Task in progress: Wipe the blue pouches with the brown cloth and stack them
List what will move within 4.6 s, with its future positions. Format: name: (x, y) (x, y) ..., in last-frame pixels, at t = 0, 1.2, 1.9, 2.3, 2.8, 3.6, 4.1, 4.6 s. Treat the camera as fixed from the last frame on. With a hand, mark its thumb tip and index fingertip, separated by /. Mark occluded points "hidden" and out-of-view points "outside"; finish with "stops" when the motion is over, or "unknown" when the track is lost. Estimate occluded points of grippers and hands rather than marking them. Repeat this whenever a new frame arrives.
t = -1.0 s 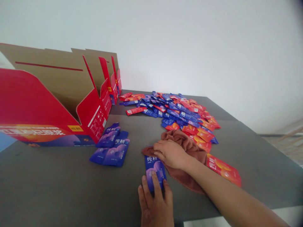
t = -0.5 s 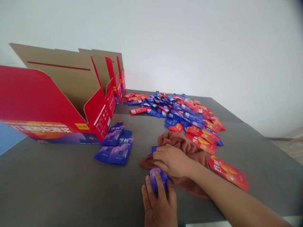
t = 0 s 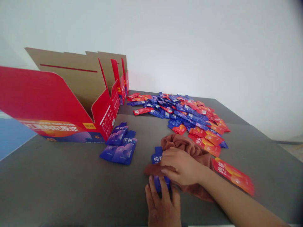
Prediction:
brown cloth: (188, 158) (194, 156) (192, 156) (187, 158) (186, 159) (186, 158) (194, 156) (193, 157)
right hand: (162, 169)/(165, 169) (165, 153)/(163, 154) (162, 155)/(160, 156) (161, 167)/(159, 168) (160, 174)/(159, 175) (159, 172)/(158, 172) (168, 153)/(167, 155) (161, 155)/(161, 154)

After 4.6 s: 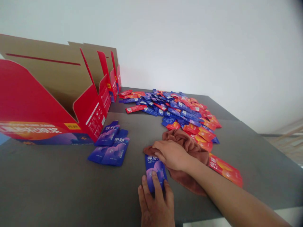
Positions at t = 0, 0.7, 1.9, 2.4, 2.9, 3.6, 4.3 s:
brown cloth: (187, 154) (185, 155) (178, 157) (187, 154) stops
right hand: (155, 153)/(155, 152) (153, 157)/(153, 156) (154, 175)/(153, 174) (159, 154)/(160, 156) (158, 155)/(157, 156) (157, 156)/(159, 158) (155, 157)/(157, 157)

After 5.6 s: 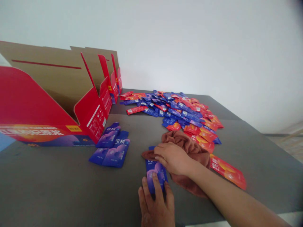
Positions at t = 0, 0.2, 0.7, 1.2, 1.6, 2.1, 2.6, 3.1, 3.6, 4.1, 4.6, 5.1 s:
right hand: (155, 158)/(157, 159) (158, 154)/(160, 155) (155, 157)/(158, 158) (154, 167)/(156, 166) (157, 154)/(160, 155) (154, 160)/(155, 160) (155, 170)/(156, 169) (158, 157)/(161, 158) (158, 155)/(160, 156) (154, 165)/(155, 164) (155, 163)/(157, 163) (158, 153)/(161, 155)

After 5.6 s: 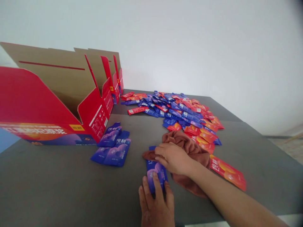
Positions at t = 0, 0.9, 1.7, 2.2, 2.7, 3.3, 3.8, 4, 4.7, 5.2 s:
brown cloth: (187, 155) (189, 155) (188, 155) (189, 155) (185, 157) (180, 158) (187, 156) (181, 157) (181, 158) (188, 155)
right hand: (156, 159)/(158, 159) (158, 154)/(161, 156) (157, 157)/(160, 158) (159, 154)/(162, 156) (154, 165)/(156, 165) (156, 173)/(154, 174) (160, 159)/(156, 159) (157, 173)/(153, 173) (157, 173)/(154, 174) (161, 155)/(161, 157)

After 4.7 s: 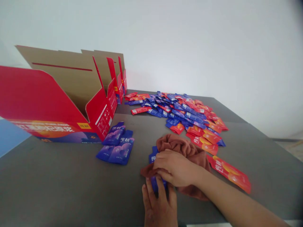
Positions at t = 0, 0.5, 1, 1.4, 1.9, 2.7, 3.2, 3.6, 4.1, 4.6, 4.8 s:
brown cloth: (184, 158) (191, 156) (191, 156) (184, 158) (192, 156) (189, 157) (192, 155) (188, 157) (185, 157) (191, 155) (185, 156)
right hand: (159, 172)/(157, 173) (164, 155)/(164, 157) (163, 155)/(162, 157) (160, 171)/(157, 172) (162, 156)/(160, 157) (159, 164)/(156, 163) (161, 153)/(161, 155) (158, 161)/(157, 161) (158, 166)/(155, 167) (162, 153)/(160, 155) (157, 167)/(155, 168)

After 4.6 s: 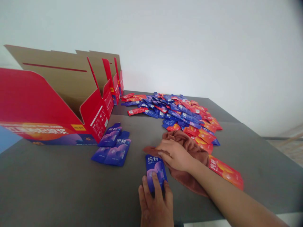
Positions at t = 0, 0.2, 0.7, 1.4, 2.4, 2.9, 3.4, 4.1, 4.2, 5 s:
brown cloth: (187, 154) (181, 156) (187, 155) (186, 156) (185, 157) (181, 158) (185, 157) (186, 157) (181, 158) (182, 157)
right hand: (158, 153)/(156, 155) (154, 168)/(152, 168) (158, 154)/(157, 155) (157, 156)/(156, 157) (155, 160)/(154, 160) (154, 167)/(151, 167) (156, 160)/(154, 161) (157, 160)/(155, 161) (155, 169)/(154, 169) (154, 165)/(152, 166)

